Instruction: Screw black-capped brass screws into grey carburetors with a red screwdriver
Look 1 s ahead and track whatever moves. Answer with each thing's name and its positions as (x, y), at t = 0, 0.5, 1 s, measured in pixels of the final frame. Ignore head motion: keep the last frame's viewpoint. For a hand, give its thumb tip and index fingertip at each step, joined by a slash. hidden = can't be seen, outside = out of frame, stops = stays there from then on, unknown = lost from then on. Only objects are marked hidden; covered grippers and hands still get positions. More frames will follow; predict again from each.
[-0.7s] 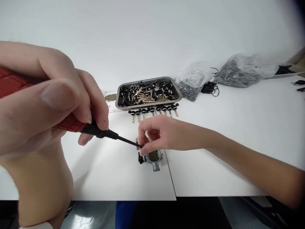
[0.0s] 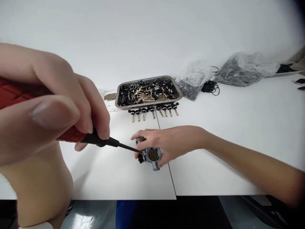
red screwdriver: hidden (120, 125) (129, 126)

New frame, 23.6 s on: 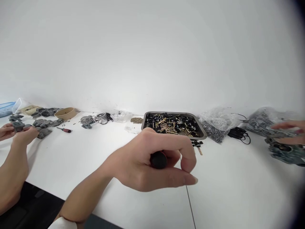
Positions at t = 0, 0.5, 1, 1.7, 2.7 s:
red screwdriver: (159, 160) (158, 160) (167, 159) stops
grey carburetor: (87, 122) (87, 122) (87, 122) (86, 119) (158, 168)
left hand: (195, 183)/(178, 175) (176, 171)/(180, 171) (178, 166)/(180, 161) (96, 121)/(91, 116) (146, 165)/(146, 151)

